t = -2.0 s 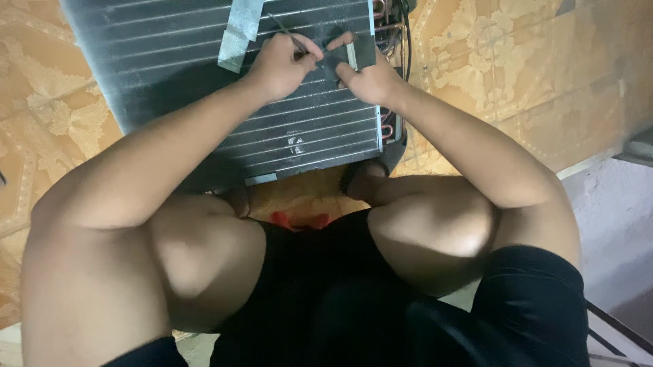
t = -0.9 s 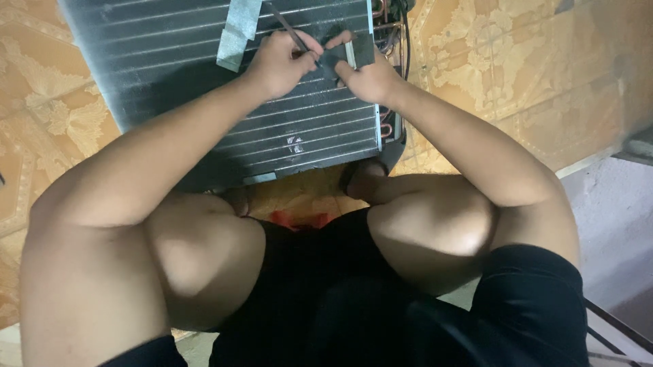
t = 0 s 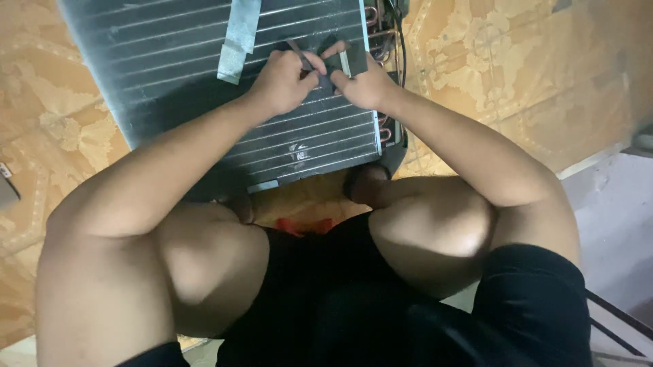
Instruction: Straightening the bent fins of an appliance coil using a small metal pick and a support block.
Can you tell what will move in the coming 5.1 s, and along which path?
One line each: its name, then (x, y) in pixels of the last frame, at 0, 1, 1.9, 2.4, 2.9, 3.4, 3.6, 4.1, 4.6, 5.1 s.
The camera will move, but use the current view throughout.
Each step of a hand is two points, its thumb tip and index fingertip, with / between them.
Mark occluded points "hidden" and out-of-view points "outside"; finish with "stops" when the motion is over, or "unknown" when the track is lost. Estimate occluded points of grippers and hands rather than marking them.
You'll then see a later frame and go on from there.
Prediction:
thin metal pick: (304, 61) (306, 59) (293, 51) (297, 49) (299, 51) (295, 47) (294, 45) (293, 44) (294, 43) (300, 50)
left hand: (313, 77)/(321, 78) (314, 75)/(322, 75) (308, 72)/(316, 71) (310, 67)/(318, 66) (315, 65)/(321, 59) (314, 65)/(319, 60) (312, 63)/(319, 58) (311, 60)/(317, 55) (310, 60)/(316, 51) (314, 63)/(321, 60)

